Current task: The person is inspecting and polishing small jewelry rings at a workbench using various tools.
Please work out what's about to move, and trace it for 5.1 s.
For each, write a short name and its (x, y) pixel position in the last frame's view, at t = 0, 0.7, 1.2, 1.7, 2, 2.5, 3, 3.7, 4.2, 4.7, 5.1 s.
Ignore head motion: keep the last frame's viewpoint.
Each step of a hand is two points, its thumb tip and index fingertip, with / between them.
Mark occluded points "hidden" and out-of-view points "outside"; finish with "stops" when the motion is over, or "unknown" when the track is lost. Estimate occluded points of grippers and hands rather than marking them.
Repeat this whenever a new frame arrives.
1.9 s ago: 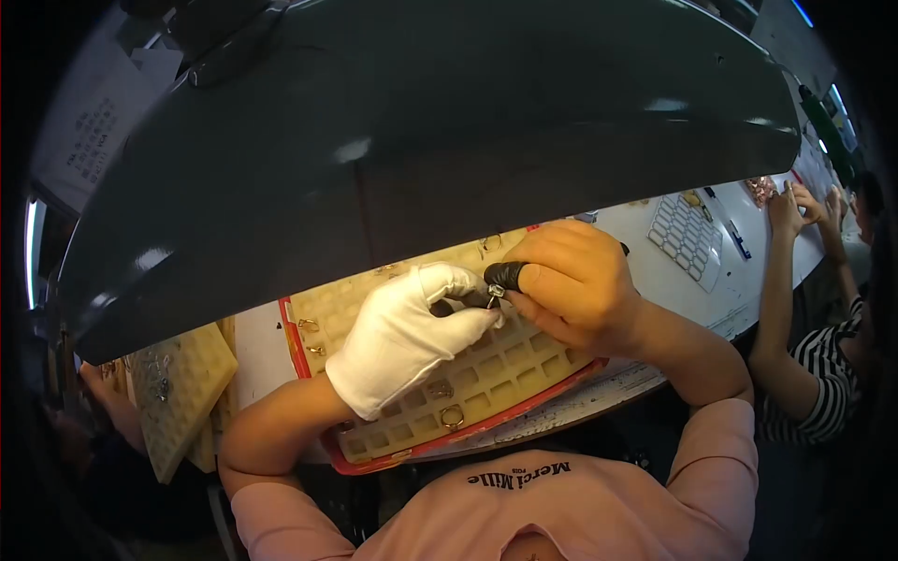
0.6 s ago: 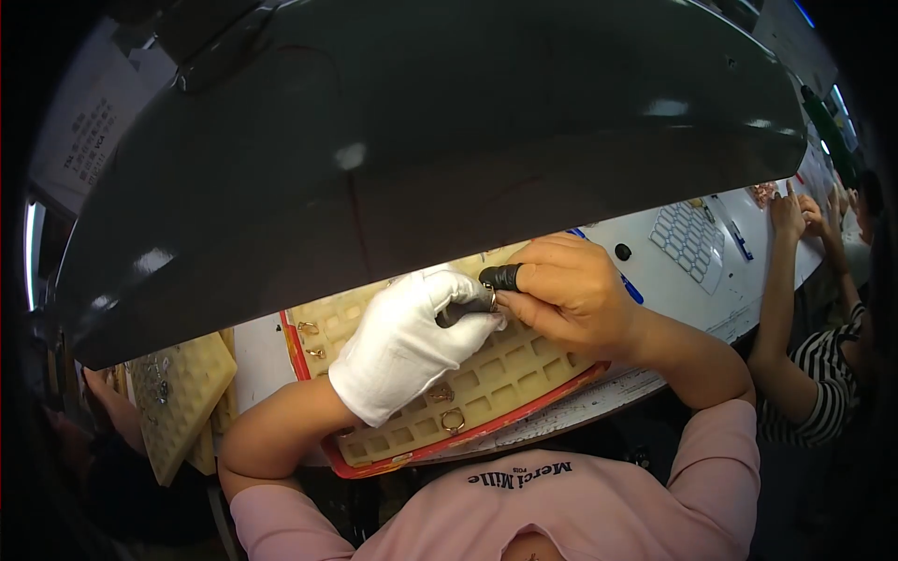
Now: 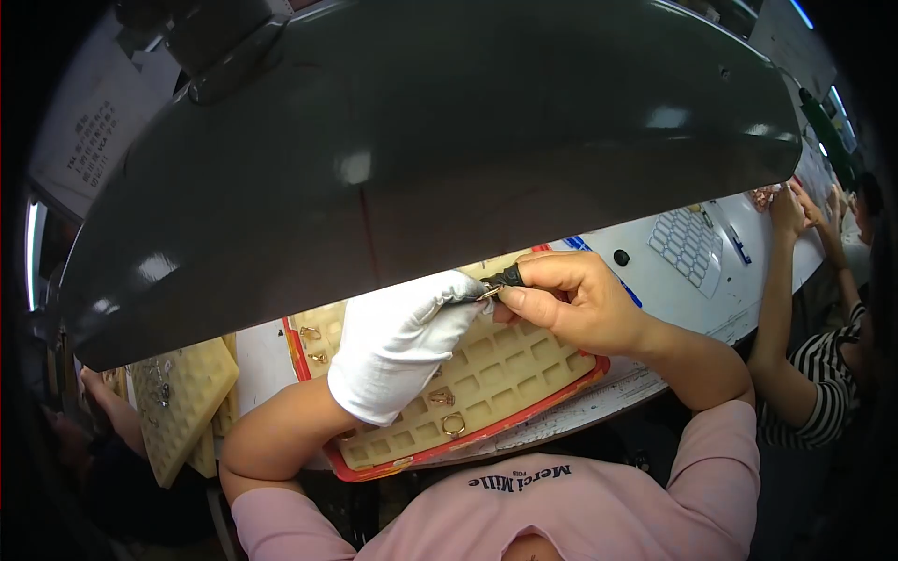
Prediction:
gold ring with stone: (490, 292) (490, 295) (487, 291) (487, 294) (487, 296) (489, 298) (463, 291) (406, 287) (348, 256) (331, 260) (333, 256)
red marker pen: hidden hidden hidden hidden hidden hidden (553, 291) (548, 293) (521, 330) stops
red-rimmed foam ring tray: (443, 351) (443, 351) (443, 351) (443, 351) (443, 351) (443, 351) (443, 351) (452, 311) (434, 329) stops
left hand: (469, 315)/(471, 301) (465, 309)/(468, 279) (469, 310)/(469, 292) (465, 314)/(468, 295) (467, 316)/(471, 294) (479, 324)/(479, 301) (473, 314)/(463, 297) (412, 298)/(409, 288) (355, 266)/(350, 253) (336, 266)/(331, 252) (339, 263)/(335, 252)
right hand: (504, 293)/(507, 318) (506, 285)/(512, 308) (512, 299)/(528, 290) (520, 298)/(529, 294) (523, 294)/(530, 293) (528, 295)/(526, 289) (600, 197)/(615, 201) (557, 272)/(563, 284) (574, 225)/(578, 230) (676, 140)/(673, 142) (734, 163)/(730, 157)

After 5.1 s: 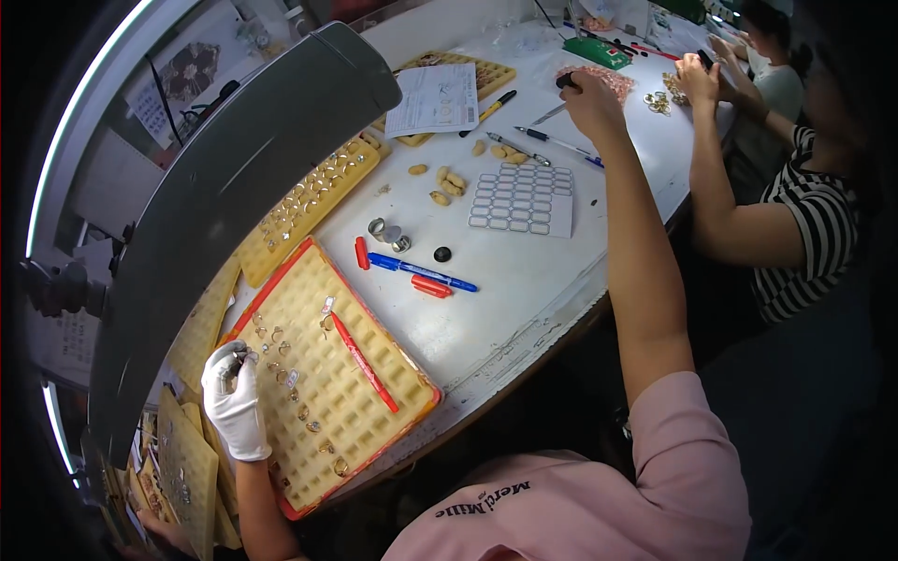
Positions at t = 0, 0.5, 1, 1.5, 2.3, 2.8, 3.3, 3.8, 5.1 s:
gold ring with stone: (240, 356) (257, 355) (308, 340) (313, 332) (318, 335) (322, 343) (333, 351) stops
steel scalpel: (549, 115) (545, 117) (542, 118) hidden hidden hidden (371, 327) (388, 327) (376, 291)
left hand: (247, 360)/(239, 353) (263, 362)/(257, 354) (316, 351)/(312, 340) (317, 346)/(318, 333) (320, 352)/(321, 337) (326, 354)/(328, 344) (332, 366)/(332, 356) stops
right hand: (564, 86)/(561, 82) (564, 112)/(562, 114) (567, 106)/(563, 107) (558, 104)/(556, 97) (548, 87)/(537, 75) (356, 173)/(353, 185) (354, 333)/(354, 347) (356, 340)/(363, 352) (384, 291)/(391, 286)

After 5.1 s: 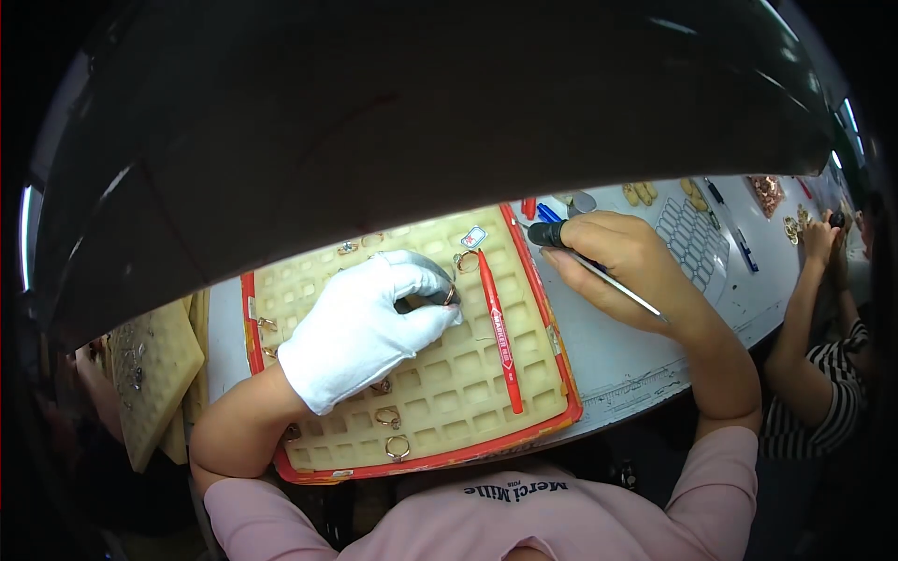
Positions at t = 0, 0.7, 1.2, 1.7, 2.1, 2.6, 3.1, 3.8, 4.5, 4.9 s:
steel scalpel: (603, 276) (629, 252) (582, 326) (582, 323) (582, 323) (579, 328) (580, 328) (575, 341) stops
right hand: (560, 261)/(567, 260) (575, 245)/(563, 248) (516, 323)/(512, 320) (518, 317)/(515, 317) (516, 315)/(508, 321) (514, 322)/(506, 327) (517, 317)/(509, 327) (508, 338)/(502, 335) (502, 343)/(513, 340) (506, 338)/(506, 335)

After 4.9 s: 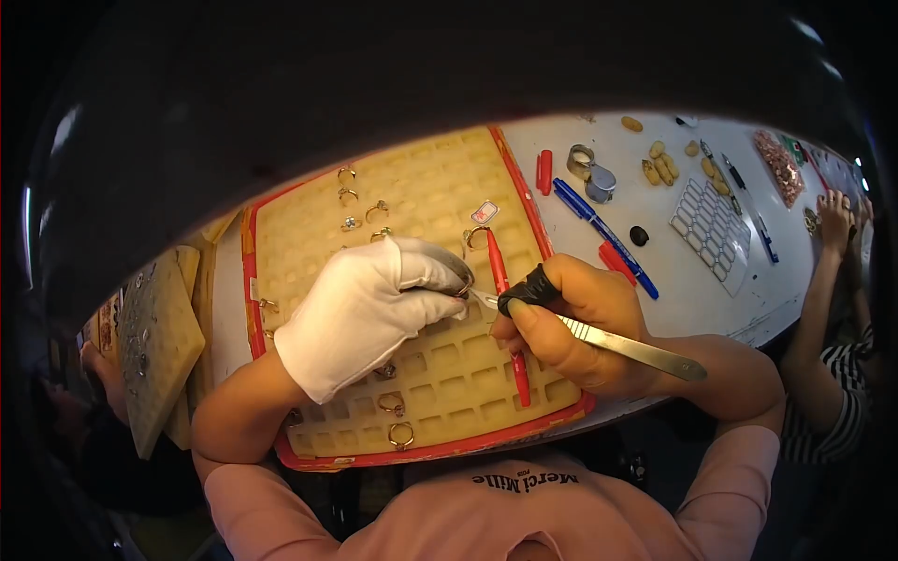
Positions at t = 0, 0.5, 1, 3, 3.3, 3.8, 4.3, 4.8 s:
steel scalpel: (588, 334) (581, 348) (583, 339) (582, 353) (585, 343) (588, 341) (584, 350) (587, 349)
right hand: (518, 322)/(518, 319) (507, 335)/(516, 328) (516, 329)/(515, 324) (504, 339)/(513, 330) (512, 327)/(512, 329) (517, 327)/(516, 328) (509, 334)/(512, 330) (507, 332)/(511, 332)

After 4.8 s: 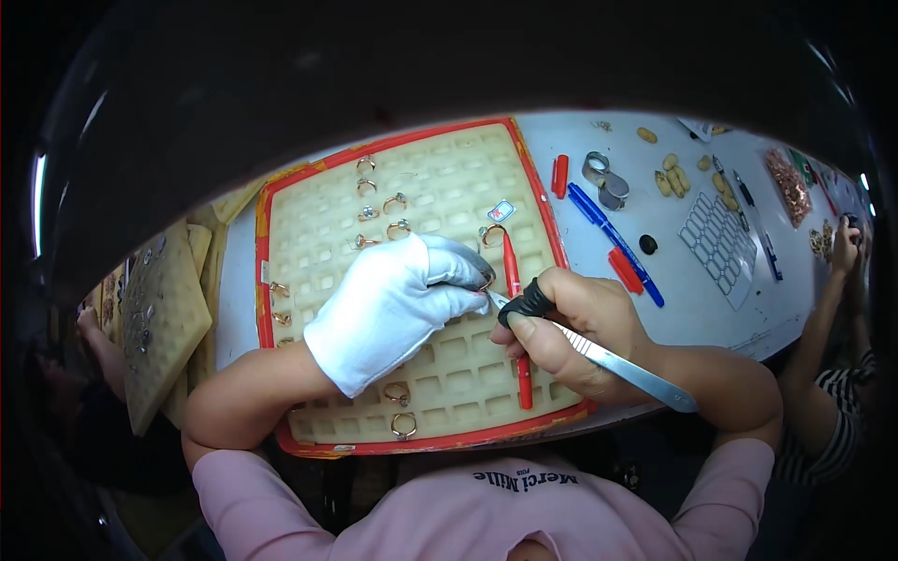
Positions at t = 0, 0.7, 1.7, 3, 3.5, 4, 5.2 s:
steel scalpel: (592, 351) (600, 334) (600, 336) (604, 330) (598, 341) (601, 334) (594, 347)
right hand: (515, 329)/(518, 330) (524, 311)/(521, 315) (524, 316)/(518, 318) (529, 309)/(523, 314) (522, 316)/(521, 319) (526, 312)/(521, 313) (518, 320)/(516, 323)

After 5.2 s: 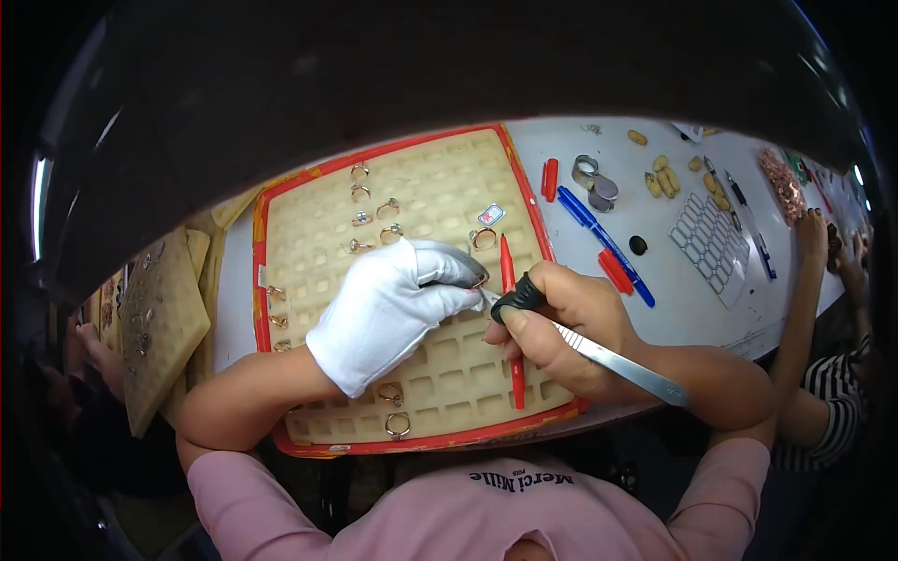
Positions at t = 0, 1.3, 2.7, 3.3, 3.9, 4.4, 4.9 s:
steel scalpel: (584, 346) (668, 219) (637, 224) (637, 224) hidden hidden hidden
right hand: (511, 322)/(509, 325) (642, 154)/(649, 152) (507, 283)/(515, 279) (502, 286)/(524, 281) (508, 289)/(526, 286) (512, 295)/(531, 294) (519, 298)/(522, 289)

